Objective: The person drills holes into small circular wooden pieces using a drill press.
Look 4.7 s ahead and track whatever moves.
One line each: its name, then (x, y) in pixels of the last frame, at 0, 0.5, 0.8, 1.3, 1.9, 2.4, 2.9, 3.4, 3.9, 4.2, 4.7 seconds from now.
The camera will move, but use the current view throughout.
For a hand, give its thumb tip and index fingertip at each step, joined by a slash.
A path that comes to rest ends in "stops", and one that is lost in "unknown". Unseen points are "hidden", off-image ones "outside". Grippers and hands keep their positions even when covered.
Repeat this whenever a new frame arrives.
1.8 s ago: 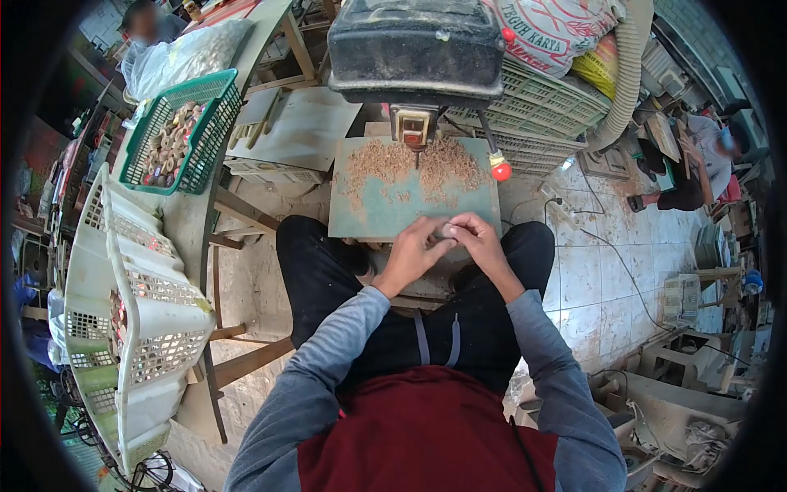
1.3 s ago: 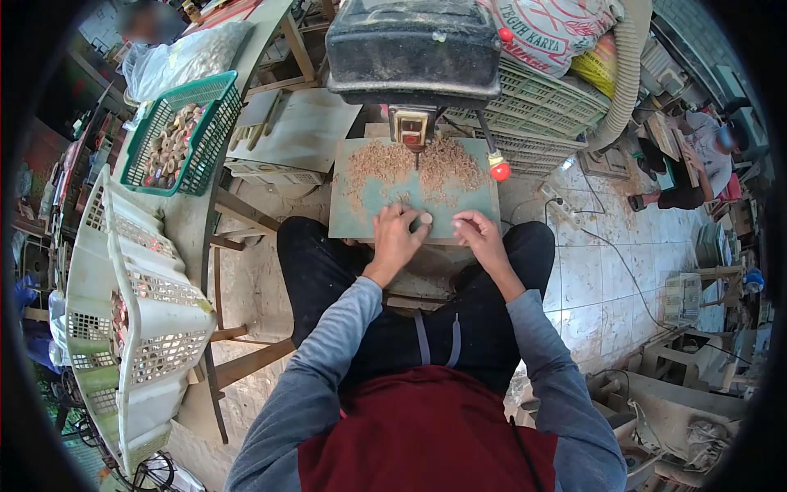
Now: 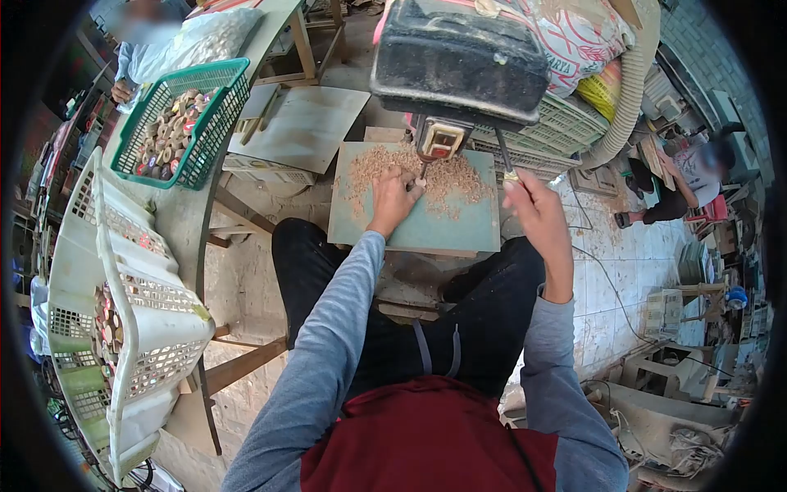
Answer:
drill press feed lever with red knob: (509, 176) (493, 161) (493, 153) (492, 145) (491, 138) (493, 147) (496, 159) (499, 172) (510, 177) stops
right hand: (513, 183)/(510, 170) (483, 170)/(487, 170) (483, 158)/(488, 149) (481, 152)/(487, 140) (488, 129)/(494, 128) (495, 118)/(503, 114) (492, 118)/(498, 111) (495, 183)/(489, 185) (532, 218)/(511, 215) (530, 216)/(511, 212) (526, 218)/(511, 216)

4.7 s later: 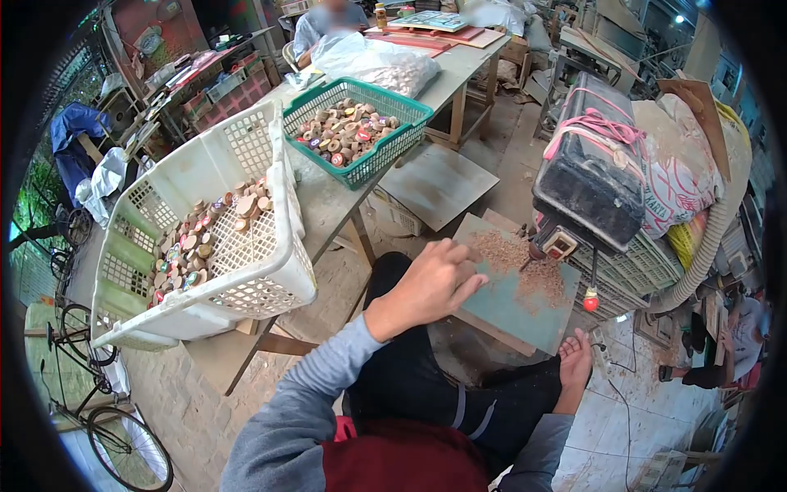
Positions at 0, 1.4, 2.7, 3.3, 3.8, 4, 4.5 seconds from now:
handful of wooden discs: hidden (276, 230) (276, 230) (283, 234) (284, 235) (281, 237) (256, 201)
left hand: (471, 279)/(483, 256) (235, 240)/(248, 236) (231, 242)/(246, 228) (276, 239)/(274, 227) (265, 239)/(277, 238) (264, 239)/(290, 230) (249, 214)/(249, 219)
right hand: (587, 335)/(576, 329) (564, 325)/(568, 325) (566, 324)/(566, 327) (567, 318)/(564, 322) stops

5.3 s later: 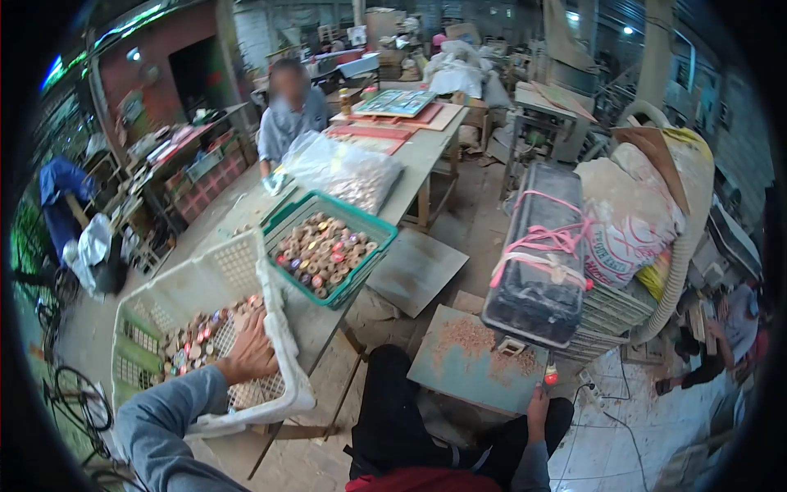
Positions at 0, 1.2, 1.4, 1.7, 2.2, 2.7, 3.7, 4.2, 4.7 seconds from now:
handful of wooden discs: (253, 344) hidden hidden hidden hidden (503, 432) (491, 427) (511, 428) (516, 435)
wooden disc with blue sticker: hidden hidden hidden hidden hidden hidden (456, 392) (472, 385) (477, 378)
left hand: (284, 355)/(283, 331) (312, 332)/(314, 319) (293, 319)/(295, 309) (258, 294)/(258, 288) (268, 330)/(290, 307) (522, 434)/(523, 426) (455, 385)/(462, 381) (481, 386)/(479, 379) (480, 385)/(480, 375)
right hand: (539, 387)/(534, 393) (540, 385)/(534, 388) (541, 386)/(534, 390) (539, 385)/(532, 390) (542, 386)/(536, 388) (527, 413)/(511, 414) (505, 413)/(496, 410) (524, 413)/(518, 406) (530, 418)/(529, 411)

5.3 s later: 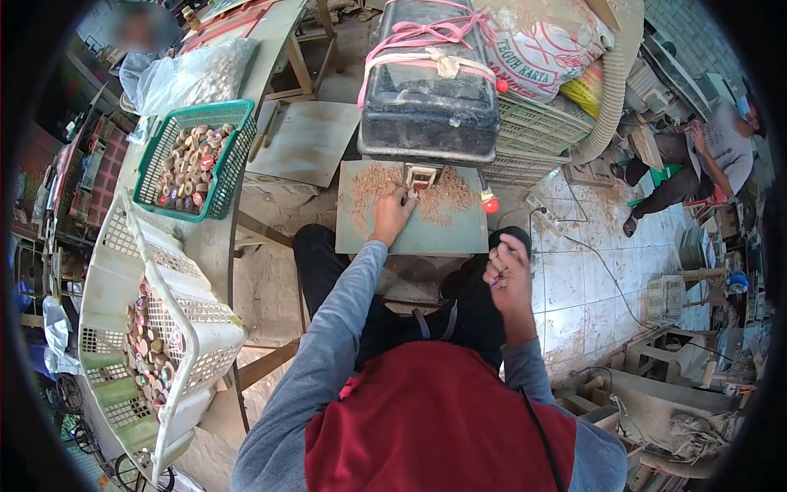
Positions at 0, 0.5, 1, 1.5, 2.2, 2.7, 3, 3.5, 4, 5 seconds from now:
drill press feed lever with red knob: (487, 196) (486, 195) (482, 197) (476, 181) (478, 177) (477, 176) (478, 178) hidden hidden (484, 195)
handful of wooden discs: (499, 271) (503, 241) (494, 235) (483, 215) (484, 205) (485, 205) (484, 201) (486, 193) (493, 211) (509, 252)
right hand: (505, 247)/(503, 238) (505, 200)/(495, 210) (486, 203)/(476, 208) (476, 184)/(470, 187) (473, 173)/(470, 176) (473, 174)/(470, 176) (473, 172)/(471, 170) (475, 168)/(471, 166) (482, 142)/(476, 139) (513, 227)/(505, 218)

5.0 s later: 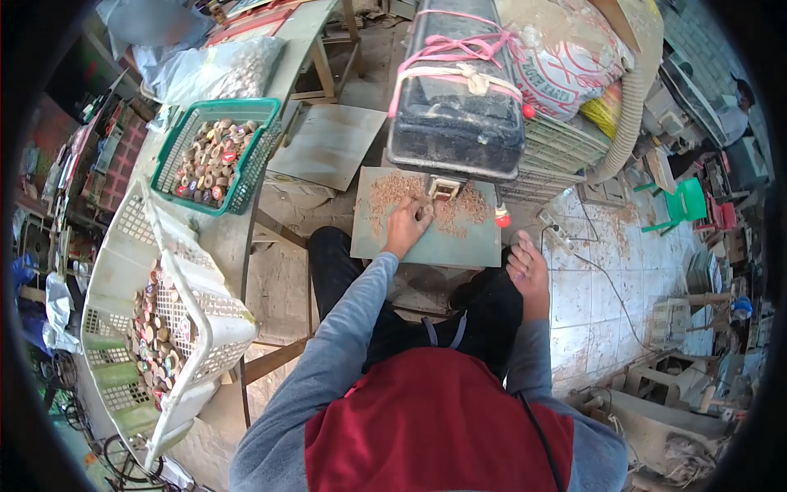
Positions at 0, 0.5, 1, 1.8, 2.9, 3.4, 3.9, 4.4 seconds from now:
handful of wooden discs: (521, 267) (527, 283) (480, 297) (472, 299) (453, 293) (455, 300) (483, 284) (515, 246)
wooden disc with red sticker: hidden hidden hidden (459, 285) (440, 273) (426, 226) (430, 217) (432, 205)
left hand: (432, 216)/(426, 207) (277, 137)/(287, 124) (454, 288)/(458, 283) (452, 294)/(459, 271) (440, 283)/(435, 267) (425, 233)/(423, 221) (429, 226)/(426, 214) (430, 212)/(427, 202)
right hand: (527, 243)/(520, 233) (536, 262)/(529, 254) (476, 283)/(473, 278) (466, 291)/(455, 276) (448, 273)/(440, 277) (458, 279)/(450, 279) (484, 267)/(484, 262) (514, 217)/(506, 230)

